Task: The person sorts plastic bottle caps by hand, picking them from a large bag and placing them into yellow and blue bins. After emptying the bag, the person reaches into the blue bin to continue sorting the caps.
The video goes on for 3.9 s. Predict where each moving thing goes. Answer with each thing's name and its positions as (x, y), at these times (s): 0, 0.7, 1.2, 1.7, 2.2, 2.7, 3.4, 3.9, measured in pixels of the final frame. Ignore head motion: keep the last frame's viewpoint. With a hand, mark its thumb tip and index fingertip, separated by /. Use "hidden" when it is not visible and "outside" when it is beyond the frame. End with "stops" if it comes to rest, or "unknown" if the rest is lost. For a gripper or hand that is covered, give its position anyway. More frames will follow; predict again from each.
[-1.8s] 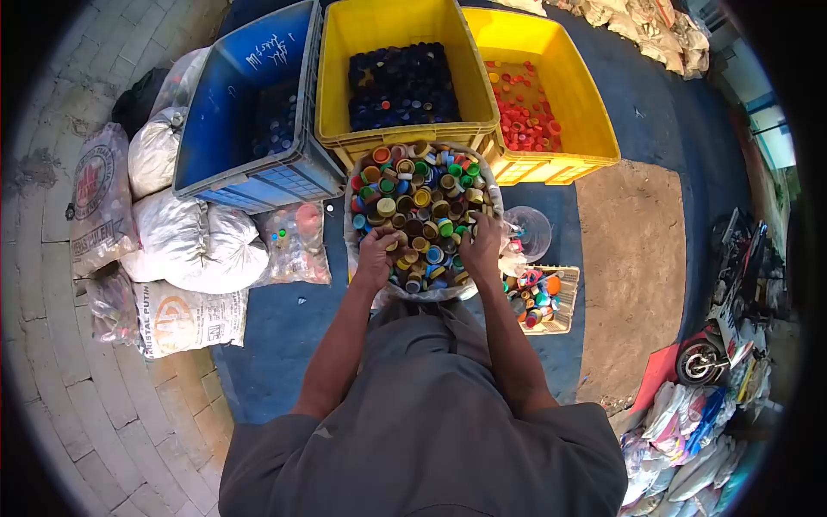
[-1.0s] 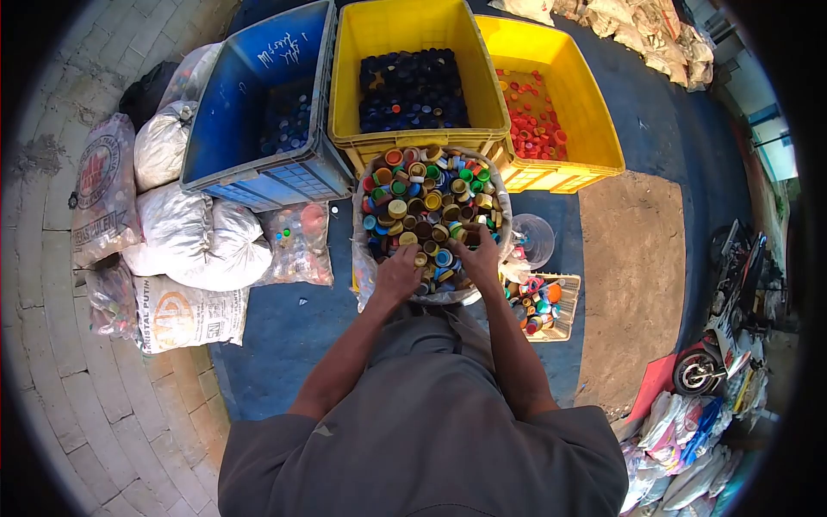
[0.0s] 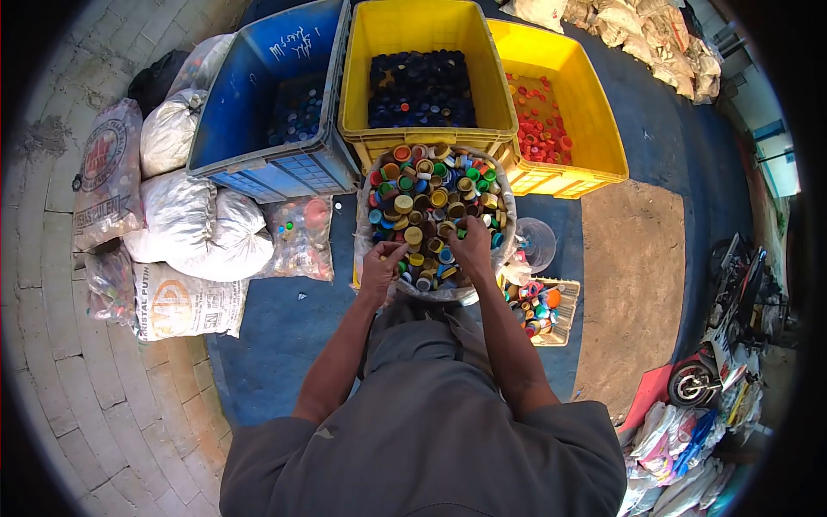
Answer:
handful of yellow bottle caps: (412, 235) (417, 240) (381, 260) (389, 256) (387, 250) (388, 247) (390, 242) (387, 249)
handful of yellow bottle caps: hidden (480, 246) (482, 238) (482, 230) (483, 221) (487, 241) hidden hidden
left hand: (406, 248)/(403, 250) (426, 250)/(412, 231) (377, 235)/(389, 248) (395, 233)/(402, 238) (390, 221)/(397, 227) (415, 210)/(396, 196) (393, 226)/(405, 216) (393, 232)/(395, 223)
right hand: (453, 230)/(459, 224) (496, 244)/(484, 232) (495, 221)/(485, 216) (463, 212)/(462, 198) (486, 217)/(480, 201) (496, 224)/(487, 215) (468, 218)/(465, 204) (462, 212)/(468, 204)

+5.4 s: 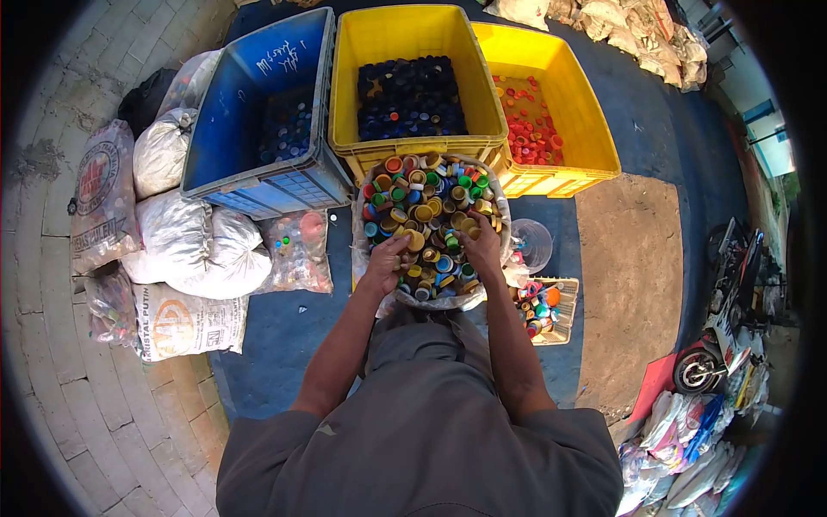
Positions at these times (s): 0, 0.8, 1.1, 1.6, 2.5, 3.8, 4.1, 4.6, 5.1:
handful of yellow bottle caps: (408, 242) (385, 260) (386, 268) (419, 216) (413, 252) hidden (378, 259) hidden hidden
handful of yellow bottle caps: (469, 227) hidden hidden (434, 219) (468, 248) hidden hidden (460, 265) (460, 266)
left hand: (409, 238)/(410, 237) (376, 229)/(399, 233) (383, 238)/(398, 239) (418, 230)/(420, 226) (409, 225)/(421, 221) (412, 259)/(411, 253) (381, 238)/(388, 242) (405, 240)/(395, 236) (401, 233)/(390, 230)
right hand: (456, 234)/(470, 216) (445, 211)/(440, 200) (442, 213)/(433, 202) (436, 221)/(437, 221) (473, 258)/(469, 226) (440, 261)/(442, 260) (437, 257)/(444, 256) (462, 254)/(452, 256) (467, 263)/(453, 257)

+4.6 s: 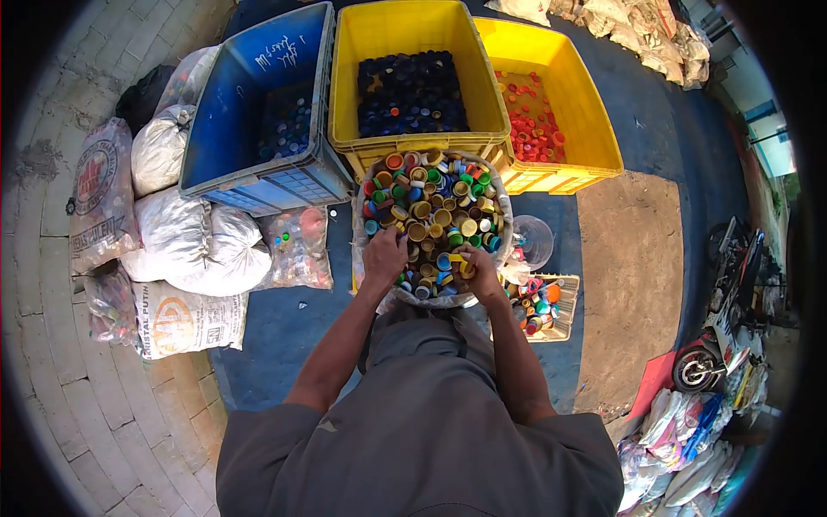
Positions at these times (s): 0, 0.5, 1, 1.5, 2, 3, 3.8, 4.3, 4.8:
handful of yellow bottle caps: hidden hidden hidden hidden hidden hidden (405, 267) (405, 251) (435, 235)
handful of yellow bottle caps: (461, 264) (461, 265) (458, 263) (441, 267) (456, 262) (454, 262) (448, 261) (463, 255) (476, 246)
left hand: (406, 238)/(396, 234) (402, 231)/(390, 228) (412, 236)/(401, 241) (429, 257)/(418, 244) (415, 243)/(415, 242) (396, 228)/(385, 222) (407, 239)/(422, 248) (395, 243)/(411, 229) (437, 229)/(440, 218)
right hand: (464, 253)/(454, 255) (469, 262)/(455, 256) (441, 262)/(443, 253) (425, 267)/(428, 243) (440, 254)/(446, 242) (439, 257)/(443, 248) (425, 261)/(430, 239) (478, 231)/(457, 232) (475, 261)/(473, 227)

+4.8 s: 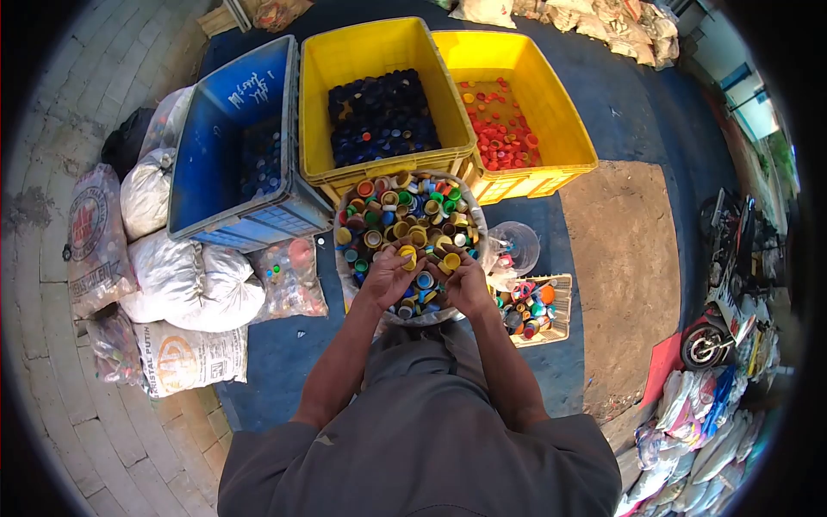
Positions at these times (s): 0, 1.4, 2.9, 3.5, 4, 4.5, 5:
left hand: (408, 251)/(410, 239) (367, 248)/(364, 243) (390, 222)/(378, 207) (381, 227)/(372, 217) (393, 218)/(379, 206) (381, 264)/(385, 270) (402, 277)/(405, 281)
right hand: (449, 277)/(445, 244) (486, 246)/(485, 233) (450, 279)/(449, 261) (427, 285)/(426, 271) (424, 286)/(427, 270) (419, 288)/(423, 279) (414, 282)/(417, 276)

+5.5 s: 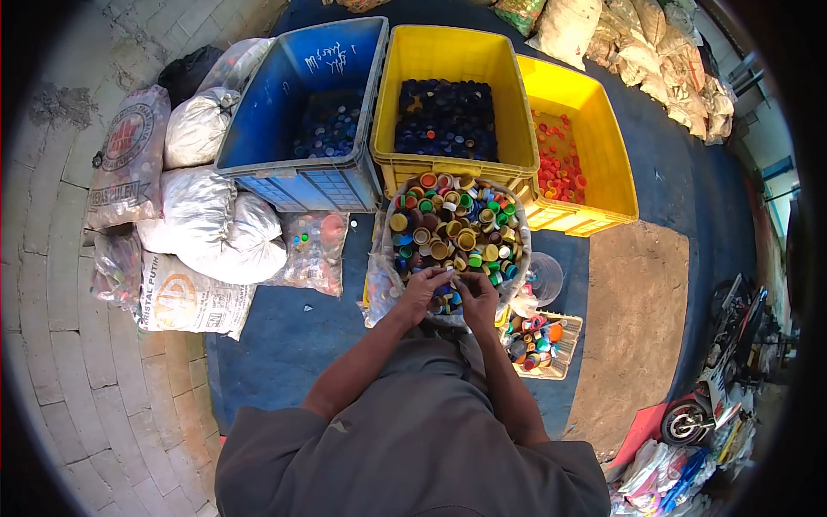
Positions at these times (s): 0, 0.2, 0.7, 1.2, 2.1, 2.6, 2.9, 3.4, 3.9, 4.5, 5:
handful of blue bottle caps: hidden (435, 260) (416, 297) (405, 298) (412, 294) hidden hidden hidden hidden hidden hidden
handful of blue bottle caps: (465, 284) (486, 282) hidden hidden (506, 222) hidden hidden hidden hidden hidden hidden
left hand: (450, 273)/(450, 272) (444, 266)/(441, 259) (422, 270)/(426, 275) (406, 284)/(409, 276) (417, 271)/(420, 271) (435, 255)/(434, 258) (462, 243)/(462, 246) (457, 260)/(458, 266) (457, 270)/(454, 269) stops
right hand: (458, 282)/(464, 275) (492, 274)/(489, 272) (511, 251)/(518, 248) (499, 208)/(501, 204) (492, 226)/(503, 216) (486, 237)/(487, 226) (461, 258)/(467, 241) (462, 278)/(467, 263) (460, 286)/(463, 265) stops

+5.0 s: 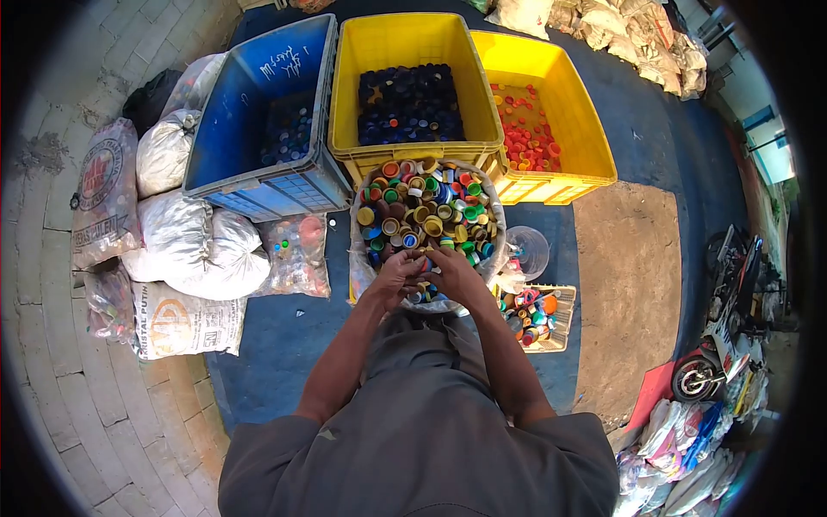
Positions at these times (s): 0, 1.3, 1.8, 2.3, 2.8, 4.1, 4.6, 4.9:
handful of blue bottle caps: hidden (422, 270) (415, 269) (409, 267) (396, 262) hidden (427, 273) (411, 269)
left hand: (423, 256)/(424, 256) (428, 262)/(431, 259) (425, 260)/(426, 254) (416, 251)/(414, 255) (397, 234)/(404, 232) (436, 288)/(439, 271) (433, 282)/(426, 266) (419, 272)/(417, 270)
right hand: (429, 276)/(427, 253) (434, 275)/(439, 252) (424, 271)/(432, 251) (438, 272)/(436, 255) (460, 195)/(464, 191) (511, 244)/(506, 256) (462, 287)/(474, 283) (459, 283)/(473, 279)

